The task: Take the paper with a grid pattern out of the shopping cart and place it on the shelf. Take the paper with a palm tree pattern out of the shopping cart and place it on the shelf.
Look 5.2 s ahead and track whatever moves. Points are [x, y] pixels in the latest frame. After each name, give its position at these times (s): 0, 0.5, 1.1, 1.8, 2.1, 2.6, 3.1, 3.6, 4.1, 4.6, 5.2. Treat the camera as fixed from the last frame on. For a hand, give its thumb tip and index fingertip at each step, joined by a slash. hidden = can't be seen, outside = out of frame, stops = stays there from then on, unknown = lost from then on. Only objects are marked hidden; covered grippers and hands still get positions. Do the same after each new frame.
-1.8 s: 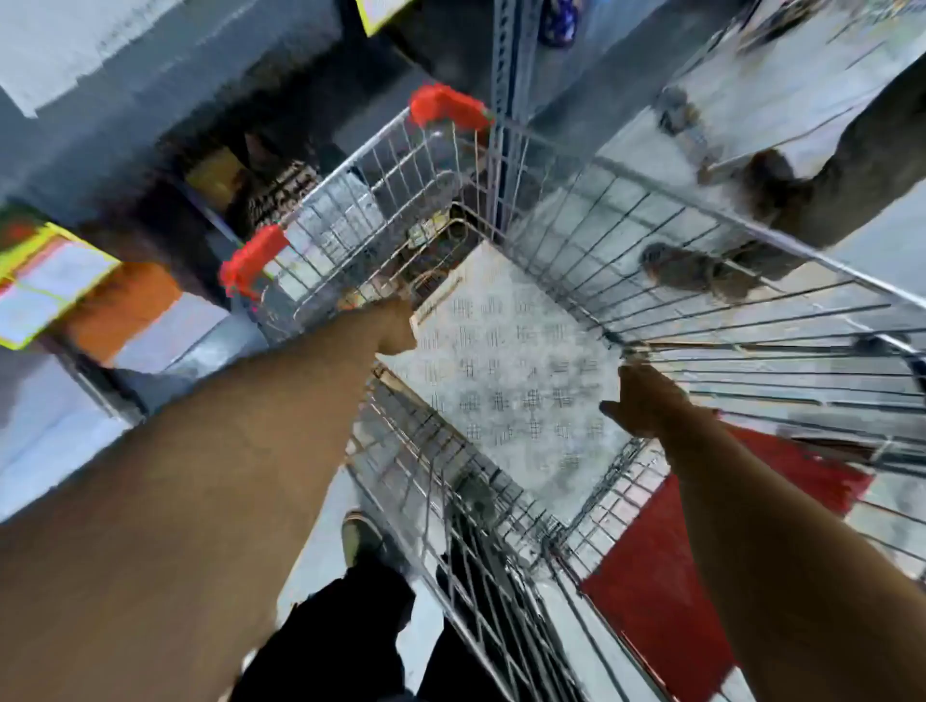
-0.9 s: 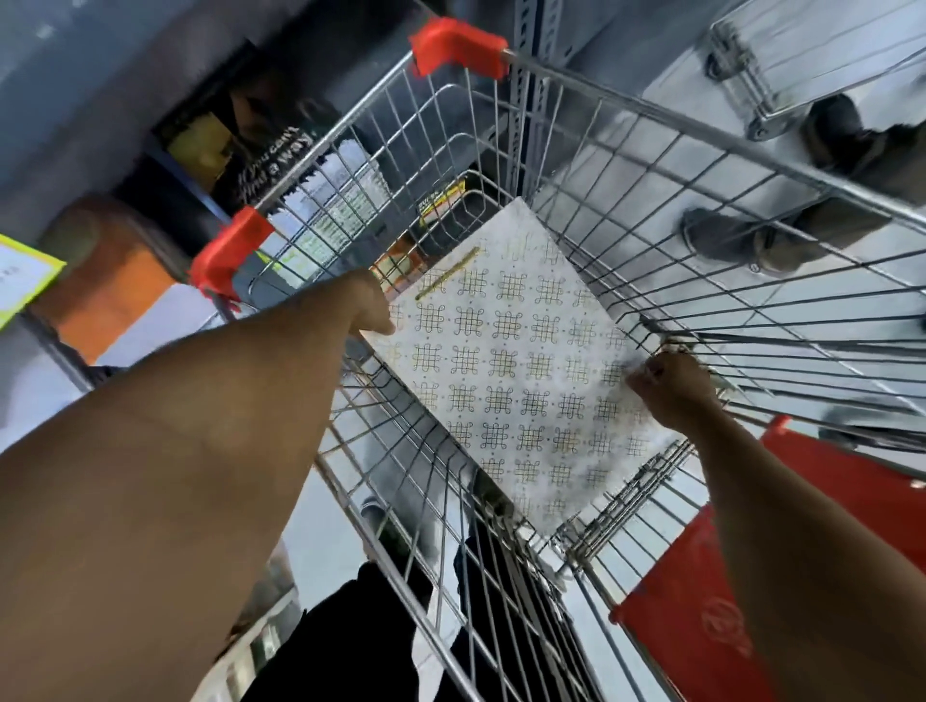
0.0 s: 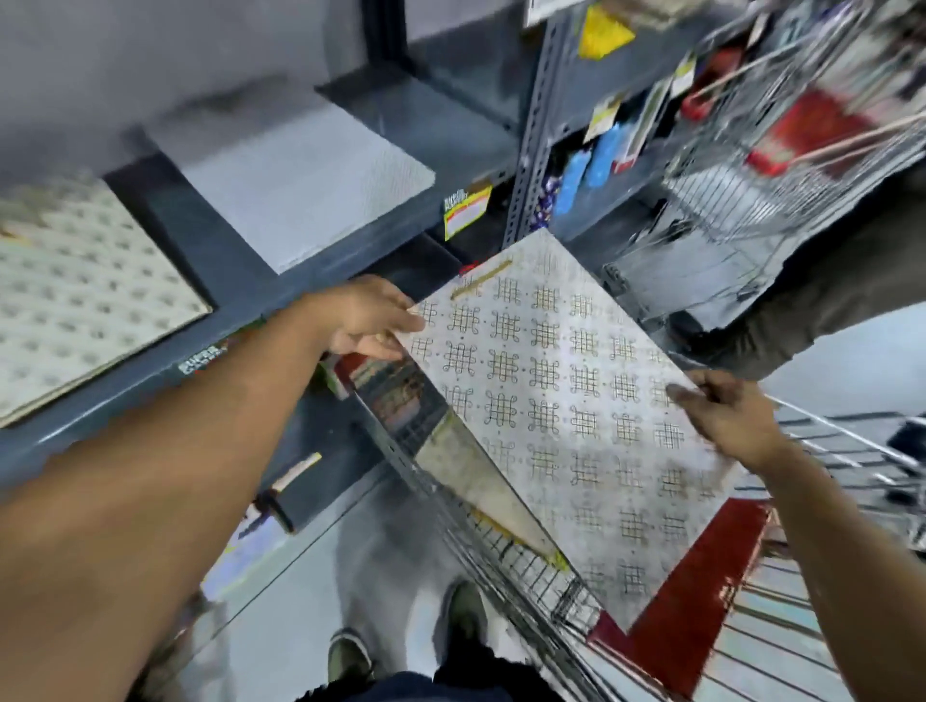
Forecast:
white grid-pattern paper bag: [567, 412] [374, 251] [303, 257] [379, 195] [329, 201] [307, 199] [294, 199] stops
cream palm-tree-pattern paper bag: [477, 475] [477, 475] [477, 475] [477, 475] [477, 475] [477, 475] [477, 475] [477, 475] [509, 452] [509, 450] [549, 378]
left hand: [423, 329]/[420, 321] [50, 7]/[40, 29] outside [238, 173]/[226, 150] [219, 177]/[211, 179] [186, 174]/[183, 181] [227, 124]/[193, 94] [466, 318]/[464, 312] [452, 417]/[442, 401] [448, 412]/[438, 414] [479, 312]/[464, 321]
right hand: [672, 385]/[684, 405] [535, 241]/[544, 262] [434, 220]/[441, 235] [447, 137]/[467, 157] [392, 154]/[405, 173] [377, 150]/[388, 162] [421, 134]/[431, 123] [577, 349]/[575, 337] [557, 490]/[577, 491] [574, 474]/[584, 482] [621, 412]/[606, 412]

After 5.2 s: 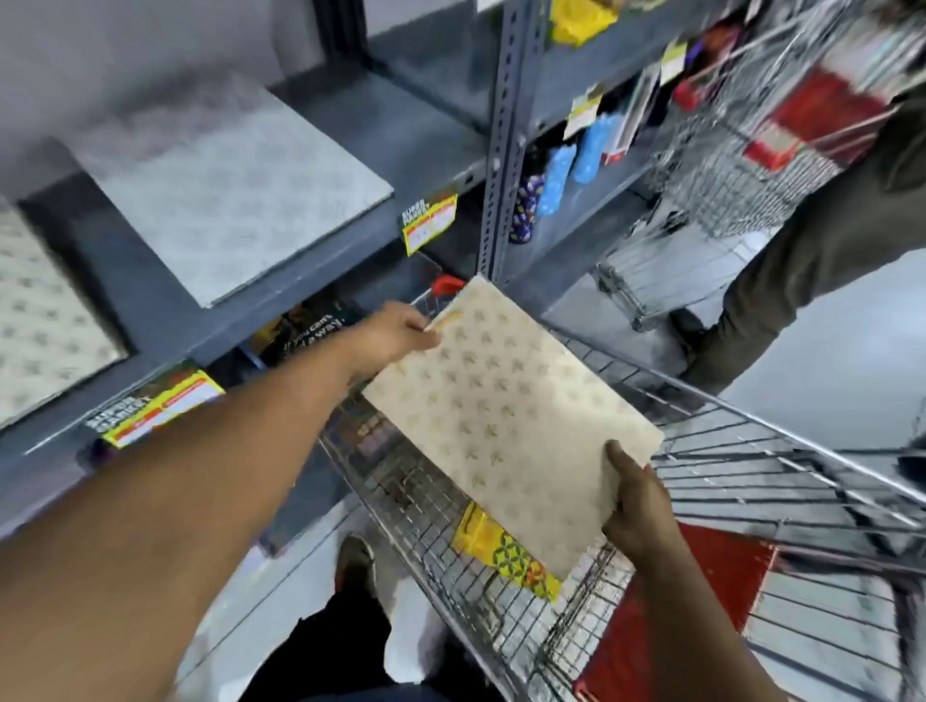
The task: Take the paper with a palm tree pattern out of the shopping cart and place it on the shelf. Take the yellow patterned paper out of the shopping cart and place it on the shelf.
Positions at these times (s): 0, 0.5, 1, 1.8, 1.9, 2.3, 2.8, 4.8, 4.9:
cream palm-tree-pattern paper bag: [514, 420] [427, 312] [155, 299] outside outside outside outside stops
yellow patterned paper bag: [506, 551] [506, 551] [506, 551] hidden hidden hidden hidden [519, 521] [519, 507]
left hand: [443, 338]/[425, 349] [335, 91]/[347, 104] outside outside outside outside outside unknown
right hand: [605, 445]/[590, 441] [555, 399]/[536, 362] [300, 369]/[283, 327] [37, 373]/[96, 331] [44, 369]/[101, 327] [33, 353]/[92, 322] [104, 307]/[139, 274] [556, 554]/[558, 559] [559, 549]/[561, 541]

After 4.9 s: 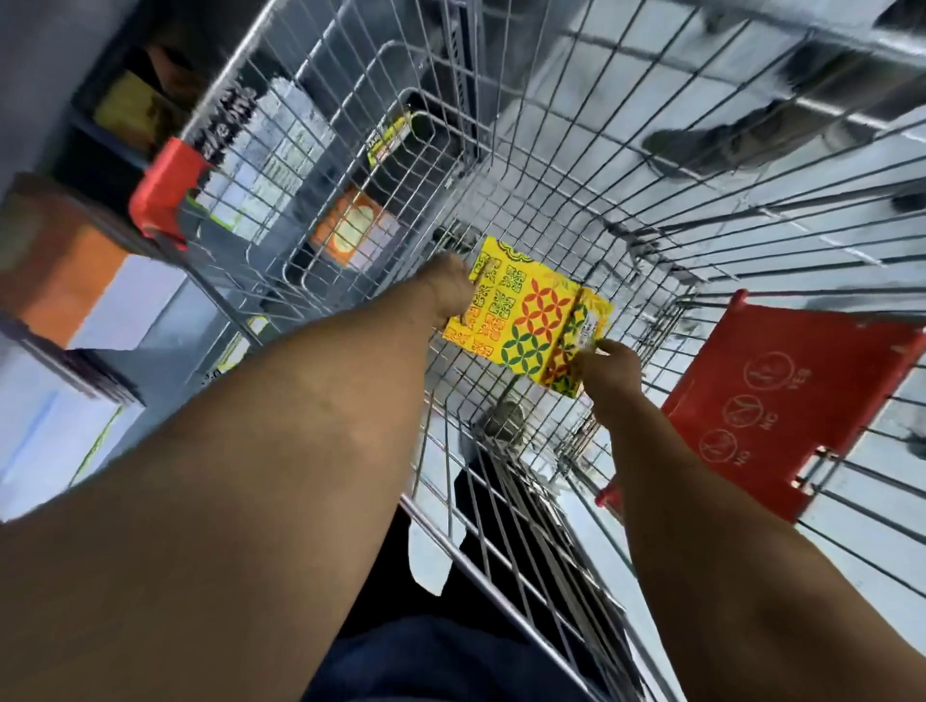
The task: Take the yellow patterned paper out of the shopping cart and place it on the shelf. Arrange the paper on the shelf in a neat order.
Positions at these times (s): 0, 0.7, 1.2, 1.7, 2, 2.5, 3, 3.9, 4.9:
yellow patterned paper bag: [527, 316] [265, 34] outside hidden outside outside outside outside outside
left hand: [460, 287]/[464, 281] outside unknown
right hand: [584, 355]/[588, 345] [400, 251]/[385, 217] outside outside outside outside outside outside outside

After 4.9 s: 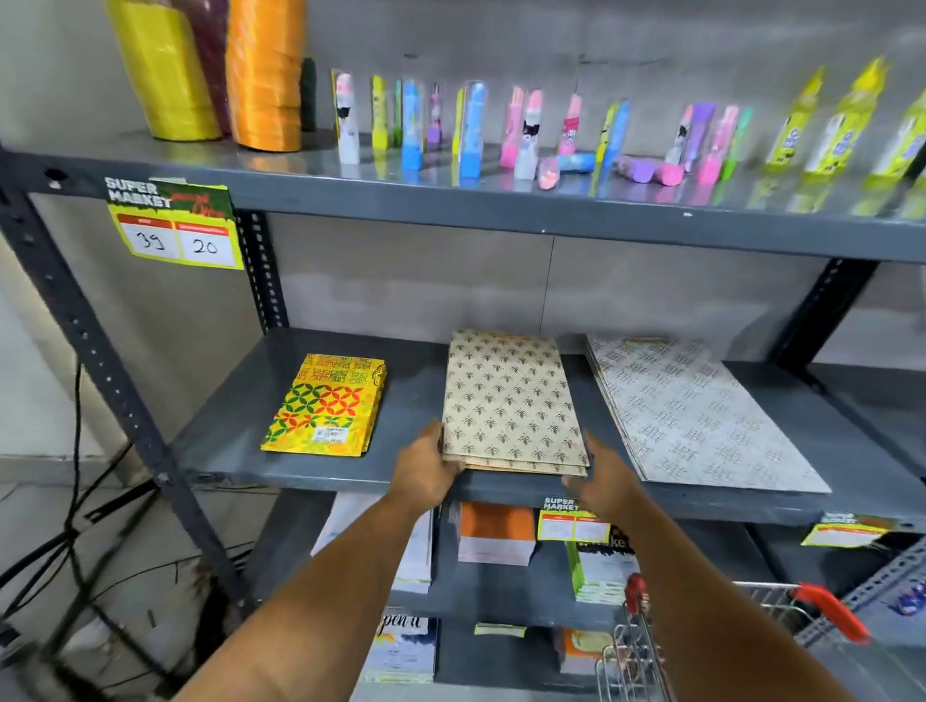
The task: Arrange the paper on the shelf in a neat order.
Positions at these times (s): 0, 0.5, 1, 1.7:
left hand: [461, 463]/[451, 436] [471, 473]/[452, 444] [549, 460]/[494, 382] [655, 476]/[658, 469]
right hand: [564, 481]/[586, 433] [559, 482]/[576, 448] [637, 427]/[661, 413] [804, 490]/[805, 488]

